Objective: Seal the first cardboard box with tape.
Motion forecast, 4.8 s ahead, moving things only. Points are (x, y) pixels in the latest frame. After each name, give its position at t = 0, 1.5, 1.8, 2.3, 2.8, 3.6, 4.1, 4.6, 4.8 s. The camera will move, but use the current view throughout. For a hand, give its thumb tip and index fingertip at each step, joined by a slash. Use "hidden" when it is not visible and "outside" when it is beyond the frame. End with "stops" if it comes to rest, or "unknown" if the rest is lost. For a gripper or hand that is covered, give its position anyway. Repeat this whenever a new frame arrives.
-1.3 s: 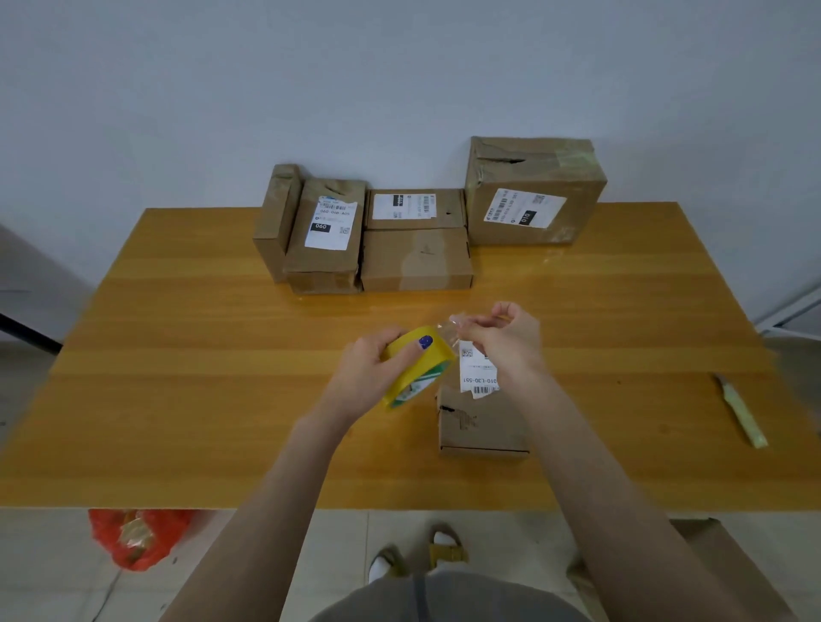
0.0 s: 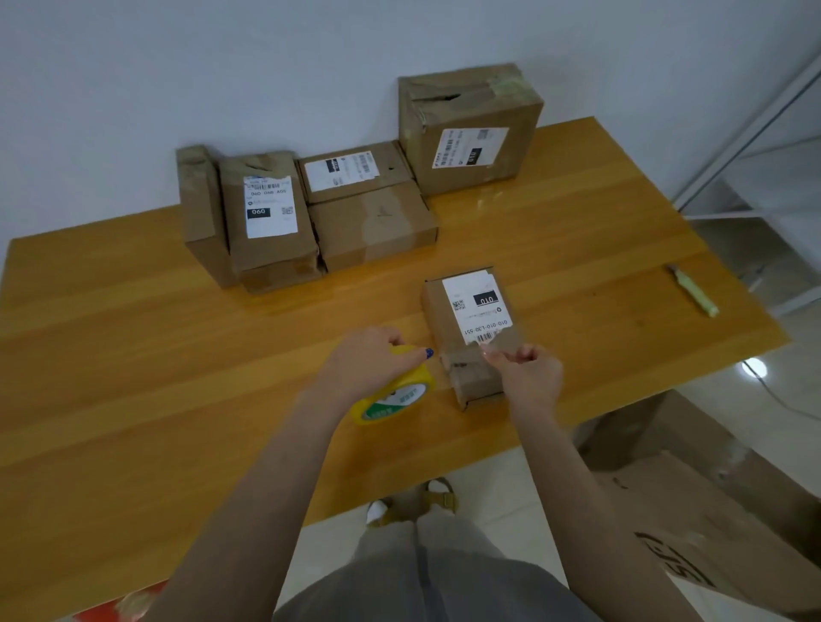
yellow tape roll: (393, 389) (401, 388) (424, 383) (382, 398) (372, 400) stops
left hand: (425, 344)/(402, 349) (429, 341)/(403, 333) (442, 339)/(415, 354) (421, 348)/(378, 364) (404, 356)/(361, 379) (392, 359)/(354, 383) stops
right hand: (483, 345)/(513, 360) (483, 339)/(510, 355) (489, 339)/(511, 356) (521, 322)/(543, 337) (495, 346)/(515, 363) (480, 350)/(498, 365) stops

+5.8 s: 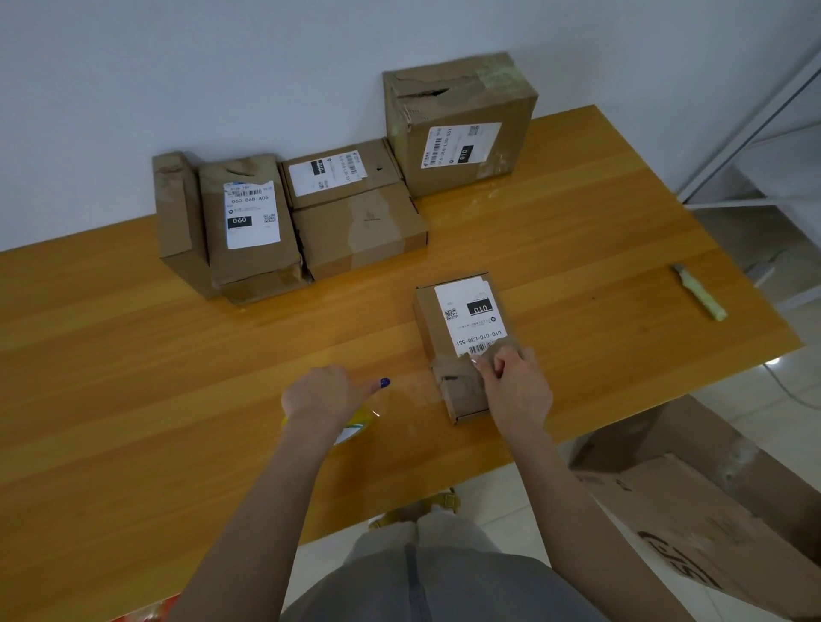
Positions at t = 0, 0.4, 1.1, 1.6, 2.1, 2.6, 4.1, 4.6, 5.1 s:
yellow tape roll: (351, 423) (353, 424) (350, 425) (352, 425) (354, 425) (357, 424) (385, 404) (394, 401) (421, 389)
small flat cardboard box with torn white label: (467, 345) (466, 346) (467, 348) (468, 347) (467, 347) (450, 353) (477, 332) (483, 331) (496, 328)
left hand: (378, 374)/(337, 402) (378, 376)/(338, 402) (381, 381)/(339, 402) (381, 380)/(340, 400) (380, 379)/(340, 404) (387, 380)/(345, 401) (418, 355)/(375, 376) (426, 355)/(391, 380) (448, 347)/(413, 357)
right hand: (480, 353)/(499, 371) (451, 372)/(493, 373) (476, 388)/(503, 379) (475, 378)/(504, 379) (474, 359)/(503, 367) (431, 378)/(485, 359) (466, 317)/(474, 328) (478, 315)/(478, 329) (499, 308)/(500, 283)

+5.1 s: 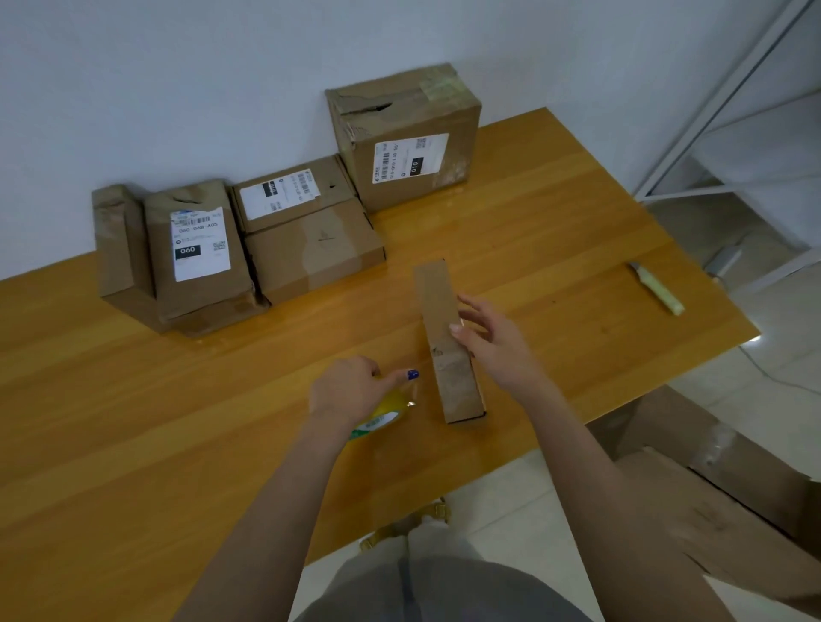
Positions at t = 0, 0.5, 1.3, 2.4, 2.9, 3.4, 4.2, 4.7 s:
yellow tape roll: (382, 410) (402, 412) (398, 410) (394, 413) (393, 413) (389, 415) (388, 421) (384, 412)
small flat cardboard box with torn white label: (450, 342) (462, 343) (451, 343) (453, 349) (445, 351) (428, 352) (433, 346) (437, 354)
left hand: (406, 365)/(374, 377) (426, 364)/(398, 372) (420, 367)/(392, 369) (416, 369)/(388, 364) (413, 367)/(385, 372) (409, 370)/(383, 366) (406, 375)/(382, 376) (409, 372)/(380, 399)
right hand: (450, 323)/(453, 296) (474, 313)/(463, 297) (460, 297)/(471, 315) (461, 349)/(450, 351) (447, 360)/(441, 357) (424, 356)/(447, 345) (430, 336)/(457, 317) (432, 321)/(443, 314)

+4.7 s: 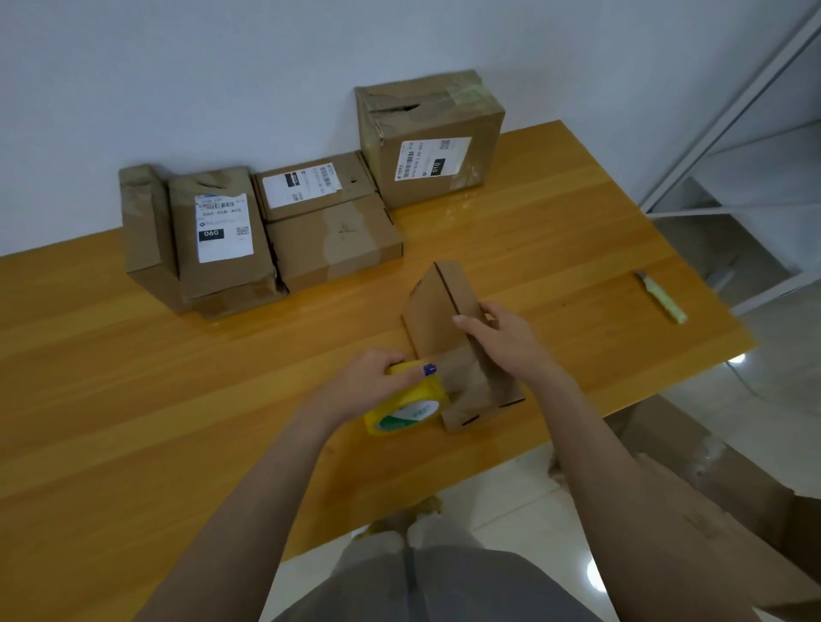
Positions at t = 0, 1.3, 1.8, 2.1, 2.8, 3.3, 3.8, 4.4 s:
yellow tape roll: (405, 399) (407, 382) (381, 390) (377, 393) (373, 396) (386, 396) (404, 393) (404, 392)
left hand: (433, 361)/(400, 387) (436, 339)/(403, 343) (406, 351)/(384, 367) (404, 352)/(377, 347) (396, 355)/(370, 350) (409, 362)/(379, 351) (417, 345)/(389, 376) (410, 345)/(387, 376)
right hand: (455, 314)/(463, 309) (478, 304)/(487, 343) (474, 303)/(476, 342) (477, 301)/(481, 346) (475, 290)/(483, 336) (487, 295)/(500, 341) (449, 309)/(481, 291) (495, 311)/(479, 295)

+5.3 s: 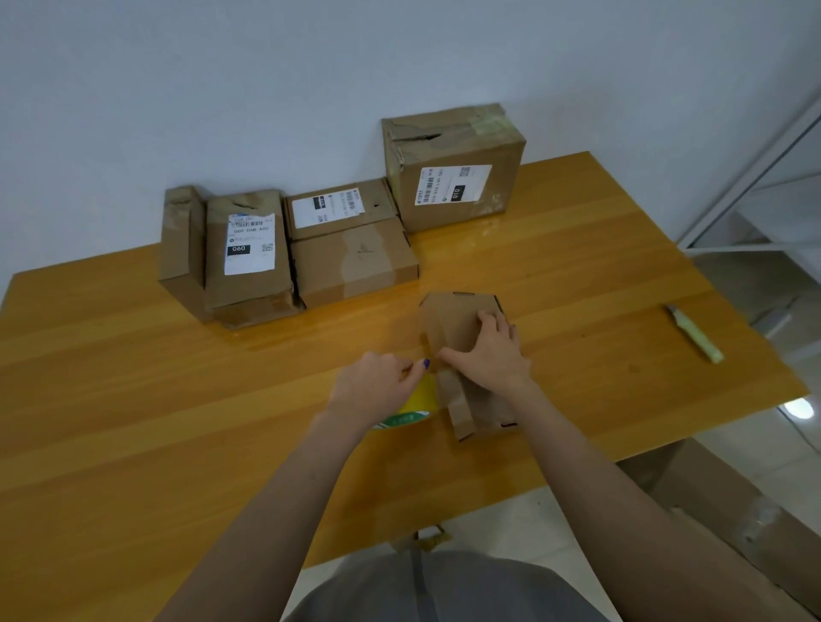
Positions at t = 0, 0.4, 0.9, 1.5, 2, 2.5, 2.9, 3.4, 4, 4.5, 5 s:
yellow tape roll: (408, 400) (428, 391) (428, 391) (441, 393) (493, 380) (504, 377) (493, 376) (501, 378) (473, 388) (451, 379) (437, 395)
small flat cardboard box with torn white label: (472, 365) (486, 357) (486, 355) (491, 348) (516, 340) (522, 336) (509, 342) (476, 367) (455, 360) stops
left hand: (421, 355)/(403, 391) (446, 349)/(426, 382) (441, 342)/(423, 371) (458, 342)/(441, 370) (508, 328)/(482, 358) (504, 334)/(494, 366) (499, 357)/(496, 371) (509, 338)/(503, 366) (487, 347)/(459, 373) (479, 342)/(454, 356) (451, 361)/(426, 394)
right hand: (438, 348)/(482, 310) (456, 338)/(492, 307) (464, 332)/(492, 306) (476, 328)/(493, 307) (515, 309)/(500, 319) (503, 312)/(536, 331) (493, 315)/(521, 335) (501, 341)/(491, 351) (481, 330)/(465, 361) (483, 330)/(477, 366) (487, 322)/(478, 349)

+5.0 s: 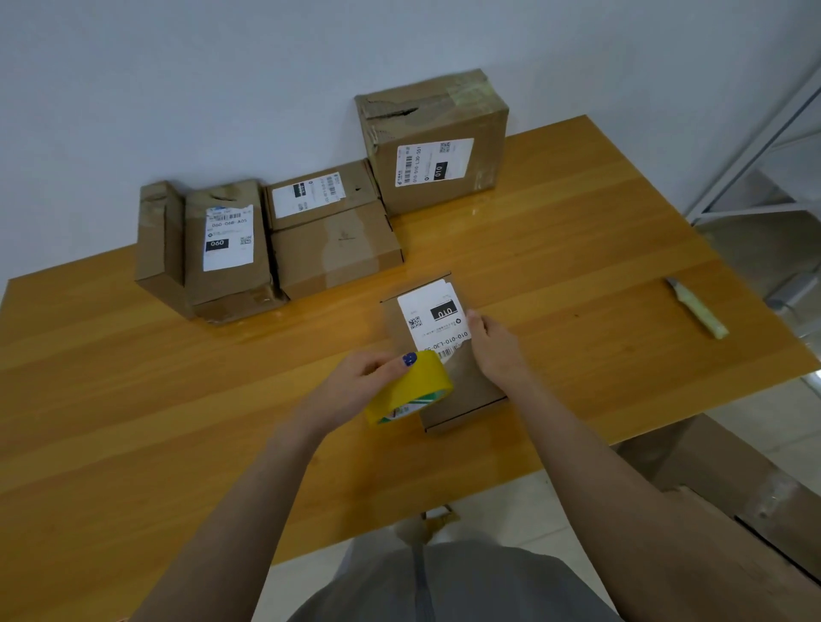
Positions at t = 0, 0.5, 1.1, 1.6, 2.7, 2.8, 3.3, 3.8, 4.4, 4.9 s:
yellow tape roll: (410, 387) (365, 420) (363, 414) (360, 409) (362, 401) (367, 395) (400, 400) (368, 409) (366, 418) (363, 416)
small flat cardboard box with torn white label: (444, 351) (439, 356) (447, 350) (445, 343) (438, 331) (444, 331) (461, 344) (450, 350) (447, 354) (435, 363)
left hand: (420, 353)/(402, 386) (390, 376)/(365, 370) (386, 371)/(361, 366) (378, 367)/(354, 376) (371, 362)/(352, 368) (377, 361)/(356, 368) (418, 360)/(394, 355) (391, 364)/(370, 367) (388, 371)/(365, 384) (378, 364)/(354, 395)
right hand: (470, 308)/(463, 335) (462, 308)/(462, 334) (470, 300)/(470, 339) (466, 287)/(467, 326) (461, 273)/(461, 317) (467, 276)/(464, 319) (483, 300)/(500, 337) (464, 305)/(482, 343) (459, 308)/(474, 340) (494, 345)/(501, 326)

